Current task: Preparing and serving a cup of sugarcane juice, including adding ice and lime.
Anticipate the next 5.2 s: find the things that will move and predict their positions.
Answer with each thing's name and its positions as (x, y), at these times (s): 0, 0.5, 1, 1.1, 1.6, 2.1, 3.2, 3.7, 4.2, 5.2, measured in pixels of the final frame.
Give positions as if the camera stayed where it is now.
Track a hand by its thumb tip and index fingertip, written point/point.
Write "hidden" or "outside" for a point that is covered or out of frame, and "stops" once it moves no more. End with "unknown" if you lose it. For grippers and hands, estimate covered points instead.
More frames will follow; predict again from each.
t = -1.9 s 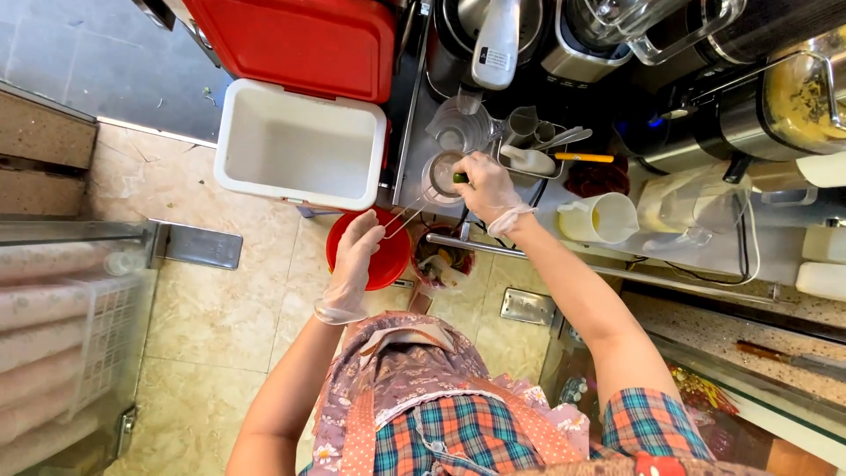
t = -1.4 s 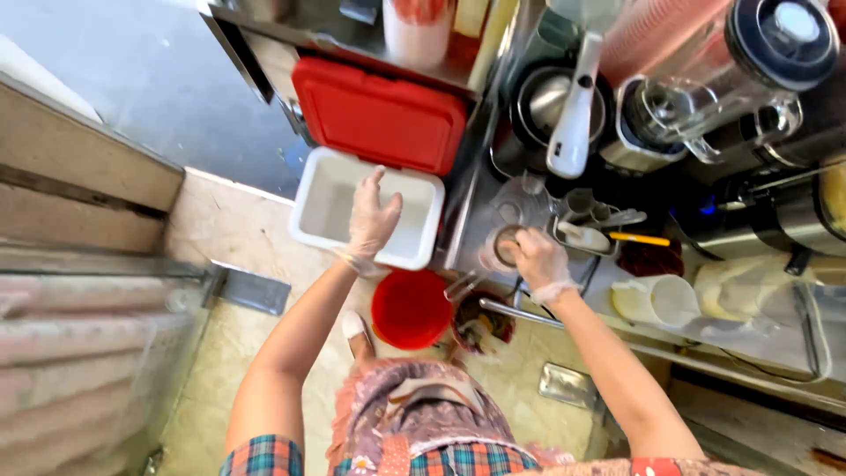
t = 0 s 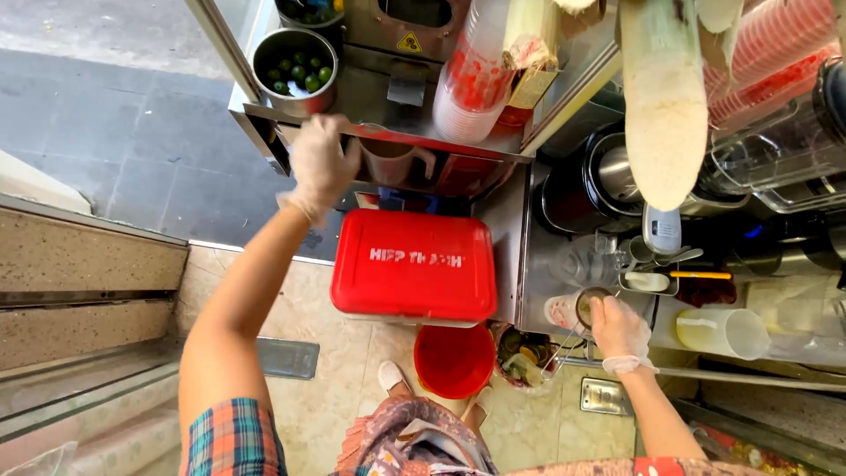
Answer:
small metal strainer: (591, 307) (592, 310) (584, 301) (571, 306) (601, 307) (628, 419) hidden (512, 358) (519, 395) hidden
small white measuring jug: (723, 332) (723, 332) (723, 332) (723, 332) (723, 332) (723, 332) (723, 332) (723, 332) (723, 332) (717, 368)
left hand: (356, 143)/(345, 130) (290, 6)/(279, 16) (358, 127)/(348, 118) (408, 214)/(405, 204) (571, 344)/(575, 355) outside outside outside outside (689, 399)/(698, 362)
right hand: (594, 304)/(605, 312) (594, 309)/(604, 314) (593, 298)/(600, 300) (583, 294)/(590, 300) (613, 304)/(622, 313) (614, 471)/(606, 451) (479, 347)/(481, 346) (532, 359)/(523, 356) (527, 380)/(527, 382) (754, 402)/(755, 385)

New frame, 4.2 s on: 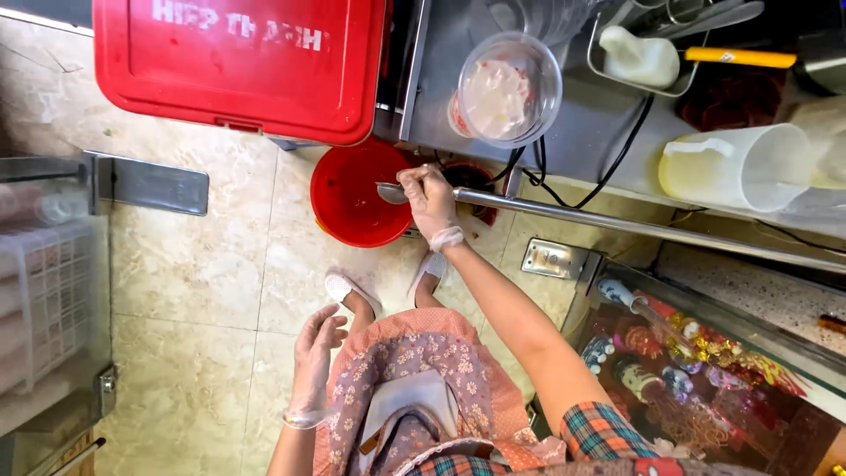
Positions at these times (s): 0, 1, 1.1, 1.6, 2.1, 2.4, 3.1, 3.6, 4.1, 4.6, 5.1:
small white measuring jug: (735, 169) (671, 153) (667, 147) (693, 120) (612, 136) (582, 112) (509, 81) stops
dark red cloth: (731, 97) (731, 97) (731, 97) (704, 56) (608, 128) (696, 99) (623, 75) stops
left hand: (331, 320)/(336, 307) (607, 186)/(635, 125) (624, 159)/(650, 109) (646, 144)/(644, 129) (565, 182)/(560, 155) (546, 156)/(541, 136) (305, 133)/(253, 91) outside outside outside outside
right hand: (404, 174)/(407, 178) (691, 199)/(703, 175) (712, 165)/(727, 130) (660, 109)/(683, 73) (557, 165)/(564, 150) (687, 125)/(736, 98) (502, 176)/(504, 141) (247, 112)/(239, 87) (199, 64)/(200, 44) outside outside

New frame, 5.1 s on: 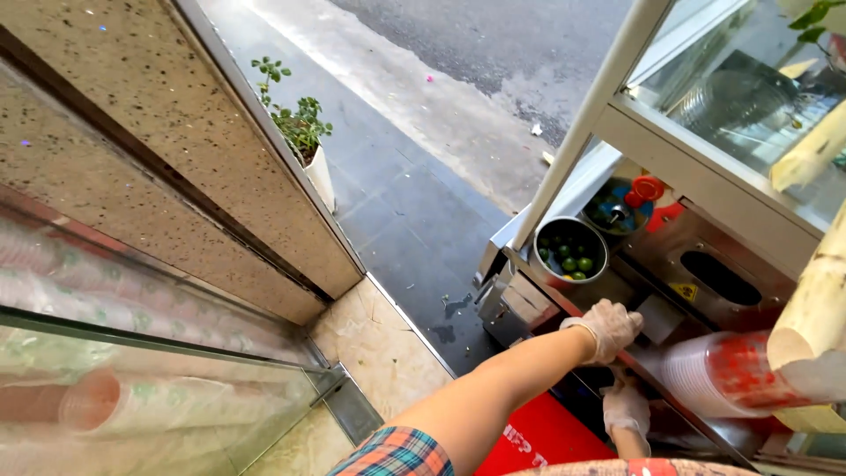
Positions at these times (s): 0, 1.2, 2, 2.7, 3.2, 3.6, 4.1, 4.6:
left hand: (610, 350)/(629, 325) (615, 346)/(632, 321) (631, 366)/(650, 344) (623, 361)/(649, 349) (624, 362)/(655, 347) (618, 369)/(655, 355) stops
right hand: (616, 376)/(622, 380) (614, 378)/(616, 378) (522, 453)/(523, 440) (538, 455)/(537, 442) (601, 426)/(626, 419) (609, 415)/(616, 405) (607, 407)/(603, 401) (601, 403)/(591, 395)

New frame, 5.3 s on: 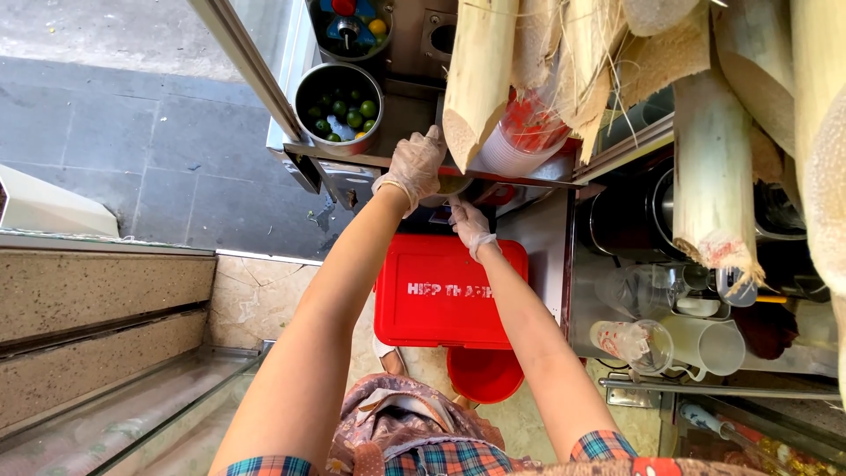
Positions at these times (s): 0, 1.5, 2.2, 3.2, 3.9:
large clear plastic pitcher: (448, 188) (449, 185) (445, 191) (510, 260) (729, 384)
left hand: (426, 172)/(436, 141) (429, 170)/(444, 132) (446, 135)/(457, 127) (446, 104)/(447, 91) (418, 85)/(411, 87)
right hand: (454, 204)/(450, 206) (452, 199)/(447, 206) (448, 190)/(442, 189) (515, 278)/(502, 285) (704, 342)/(712, 356)

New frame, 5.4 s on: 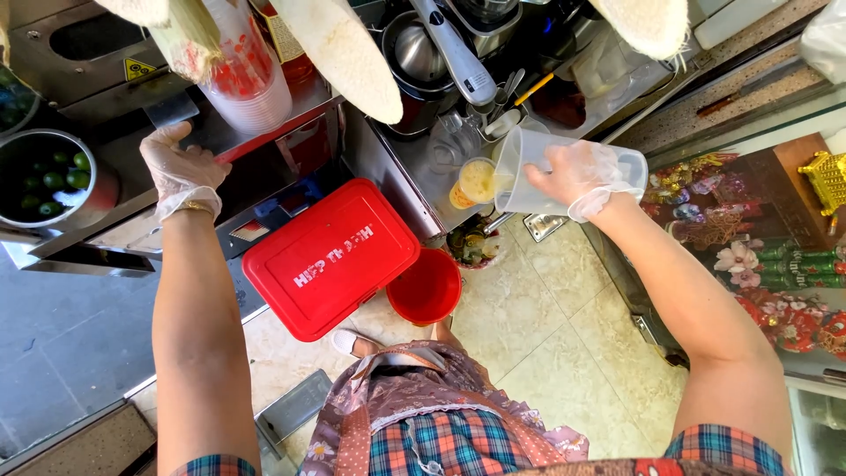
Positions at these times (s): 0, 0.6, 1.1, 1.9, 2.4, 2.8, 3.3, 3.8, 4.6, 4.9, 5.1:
printed plastic serving cup: (475, 182) (475, 182) (475, 182) (475, 182) (475, 182) (475, 182) (314, 170) (339, 180) outside hidden hidden
large clear plastic pitcher: (566, 175) (425, 223) (251, 189) (151, 174) (60, 161) (60, 161) (60, 161) (60, 161) (60, 161) hidden hidden
left hand: (178, 125)/(186, 133) (182, 115)/(193, 111) (201, 122)/(205, 123) (259, 245)/(223, 232) (319, 254)/(254, 228) (360, 211)/(275, 197) (359, 185)/(282, 176) (361, 190)/(292, 176) (424, 91)/outside unknown
right hand: (529, 168)/(559, 172) (492, 196)/(489, 214) (277, 186)/(277, 195) (398, 272)/(384, 266) (357, 58)/(346, 36) outside outside outside outside unknown

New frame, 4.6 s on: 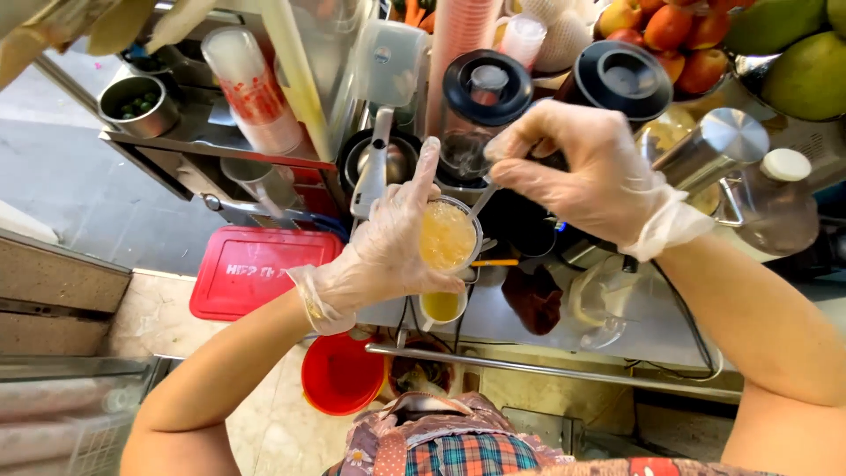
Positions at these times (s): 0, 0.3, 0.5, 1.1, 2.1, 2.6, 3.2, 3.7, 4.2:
printed plastic serving cup: (446, 238) (502, 10) outside outside outside outside outside hidden hidden
clear drinking straw: (482, 201) outside outside outside outside outside outside hidden hidden
paper banknote: hidden hidden hidden hidden hidden outside outside outside (524, 385)
left hand: (458, 289)/(422, 137) (483, 118)/outside outside outside outside outside outside outside (471, 235)/(476, 174)
right hand: (500, 170)/(507, 146) outside outside outside outside outside outside outside (534, 373)/(515, 366)

